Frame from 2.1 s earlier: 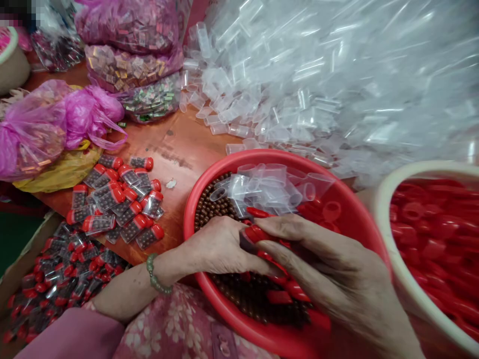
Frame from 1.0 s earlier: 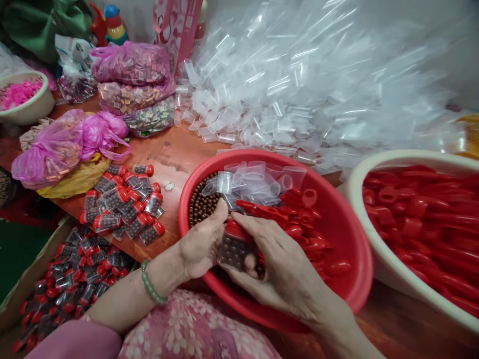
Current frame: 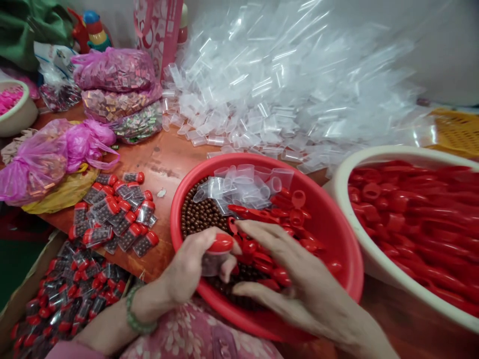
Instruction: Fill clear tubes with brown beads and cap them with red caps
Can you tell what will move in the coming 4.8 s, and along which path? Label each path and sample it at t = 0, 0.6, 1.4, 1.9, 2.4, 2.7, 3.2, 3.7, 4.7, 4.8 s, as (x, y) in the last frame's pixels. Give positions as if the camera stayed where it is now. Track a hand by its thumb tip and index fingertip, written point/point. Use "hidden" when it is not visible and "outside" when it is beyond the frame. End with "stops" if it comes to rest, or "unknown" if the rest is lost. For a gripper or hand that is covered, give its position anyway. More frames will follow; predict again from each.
clear tube with brown beads: hidden hidden (221, 189) (212, 205) (204, 223) (210, 225) (196, 217) (203, 218) (206, 218) (213, 217)
left hand: (213, 229)/(235, 253) (102, 270)/(103, 264) (199, 278)/(219, 268) unknown
right hand: (235, 274)/(234, 225) (223, 193)/(206, 188) (220, 192)/(216, 173) (219, 228)/(211, 233) (201, 233)/(192, 217) (207, 234)/(198, 212) (203, 241)/(192, 227) (222, 213)/(217, 217) (242, 224)/(234, 230) (238, 227)/(236, 230)

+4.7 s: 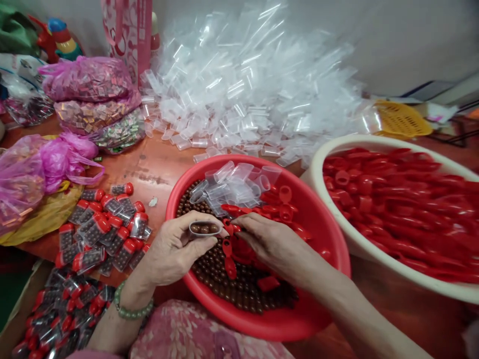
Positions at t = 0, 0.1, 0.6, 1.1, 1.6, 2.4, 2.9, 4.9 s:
clear tube with brown beads: (204, 230) (210, 228) (211, 230) (226, 241) (218, 236) (208, 232) (214, 246) (215, 242)
red cap: hidden hidden (240, 216) (250, 217) (230, 227) (215, 223) (219, 227) (217, 223)
left hand: (218, 237)/(226, 231) (225, 237)/(232, 228) (234, 243)/(230, 231) (240, 252)/(251, 242) (238, 252)/(252, 239) (233, 236)/(227, 247) (207, 208)/(231, 239) (203, 203)/(239, 233)
right hand: (237, 228)/(230, 233) (233, 230)/(231, 233) (236, 218)/(232, 210) (251, 227)/(240, 204) (242, 238)/(229, 225) (207, 258)/(210, 215) (206, 246)/(207, 222) (213, 247)/(210, 211)

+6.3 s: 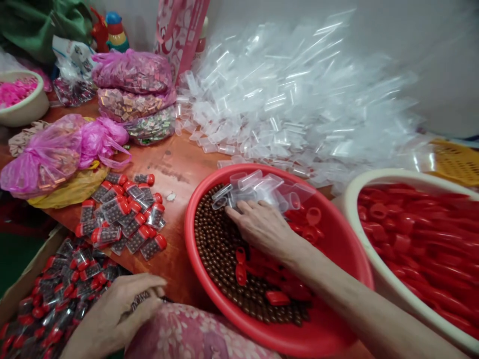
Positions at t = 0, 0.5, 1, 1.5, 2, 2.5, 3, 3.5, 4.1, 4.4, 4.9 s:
clear tube with brown beads: hidden (259, 230) (278, 235) (240, 234) (237, 237) (234, 240) (230, 243) (234, 236) (238, 243) (235, 240) (230, 237)
empty clear tube: hidden (246, 229) (255, 239) (229, 211) (232, 206) (233, 207) (229, 212) (234, 217) (239, 224) stops
left hand: (158, 295)/(167, 286) (244, 243)/(239, 211) (267, 257)/(256, 233) (233, 224)/(232, 203) (231, 218)/(231, 204) (229, 217)/(226, 209) (234, 223)/(235, 197) (254, 251)/(247, 229) (252, 255)/(249, 246) (252, 253)/(248, 247) (241, 252)/(245, 246)
right hand: (240, 216)/(230, 214) (263, 232)/(255, 223) (269, 248)/(263, 226) (239, 242)/(236, 237) (236, 247)/(227, 239) (226, 254)/(202, 243) (228, 260)/(219, 240) (243, 251)/(236, 252) (261, 250)/(248, 239) (247, 246)/(257, 249) (240, 243)/(254, 250)

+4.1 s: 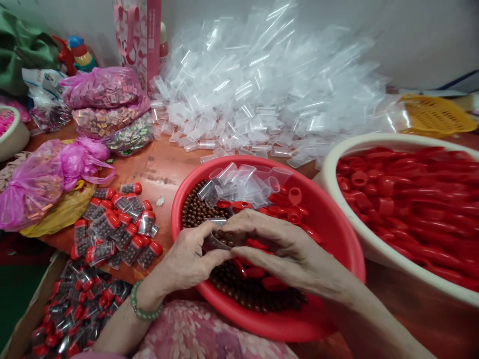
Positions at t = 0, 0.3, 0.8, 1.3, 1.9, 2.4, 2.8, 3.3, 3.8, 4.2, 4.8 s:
clear tube with brown beads: (218, 242) (216, 239) (211, 237) (211, 234) (208, 245) (204, 233) (209, 247) (214, 234) (213, 237) (223, 242) (232, 240)
red cap: hidden hidden hidden hidden hidden hidden hidden hidden (250, 252) (276, 221) (263, 240)
left hand: (234, 251)/(232, 242) (234, 250)/(231, 244) (224, 249)/(228, 243) (229, 248)/(231, 239) (239, 260)/(225, 248) (227, 248)/(220, 236) (235, 262)/(227, 249) (235, 252)/(232, 243) (236, 253)/(232, 236) (254, 264)/(246, 247) (263, 252)/(248, 242)
right hand: (235, 246)/(223, 238) (225, 244)/(235, 245) (218, 242)/(232, 246) (218, 253)/(217, 236) (208, 256)/(222, 251) (216, 250)/(238, 256) (244, 247)/(252, 255) (250, 252)/(238, 257) (257, 248)/(244, 245) (273, 241)/(266, 221) (273, 247)/(270, 230)

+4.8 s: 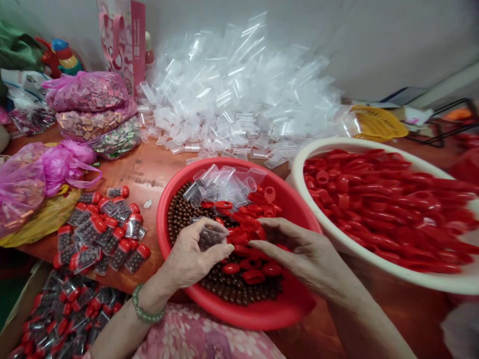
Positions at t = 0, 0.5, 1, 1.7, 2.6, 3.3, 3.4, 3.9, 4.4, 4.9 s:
clear tube with brown beads: (212, 237) (202, 235) (193, 230) (204, 243) (203, 252) (210, 253) (209, 251) (203, 245) (204, 242) (199, 241)
red cap: (241, 236) (222, 235) (212, 227) (223, 246) (213, 236) (212, 240) (214, 237) (207, 233) (233, 227) (207, 230)
left hand: (238, 247)/(226, 239) (226, 240)/(224, 228) (215, 225)/(210, 224) (235, 254)/(228, 247) (242, 281)/(224, 263) (244, 277)/(229, 266) (240, 272)/(229, 256) (232, 261)/(226, 250) (233, 259)/(230, 243) (227, 252)/(221, 254)
right hand: (249, 242)/(247, 227) (224, 254)/(219, 254) (229, 244)/(210, 239) (234, 249)/(217, 247) (216, 241)/(220, 234) (217, 244)/(213, 239) (220, 242)/(214, 238) (211, 239)/(206, 235) (237, 234)/(234, 225) (213, 236)/(206, 229)

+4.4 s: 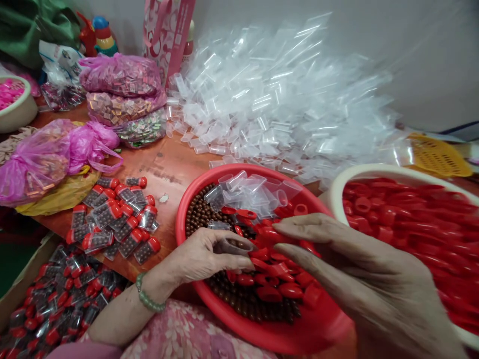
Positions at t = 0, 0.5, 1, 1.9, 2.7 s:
clear tube with brown beads: (231, 247) (229, 245) (231, 248) (237, 260) (234, 256)
red cap: (275, 238) (239, 235) (241, 238) (248, 251) (248, 249)
left hand: (269, 273)/(259, 254) (271, 265)/(251, 264) (270, 266)/(251, 268) (259, 284)/(252, 278) (264, 272)/(248, 276)
right hand: (279, 247)/(279, 236) (243, 243)/(241, 234) (247, 248)/(245, 243) (252, 260)/(247, 254) (244, 260)/(243, 240)

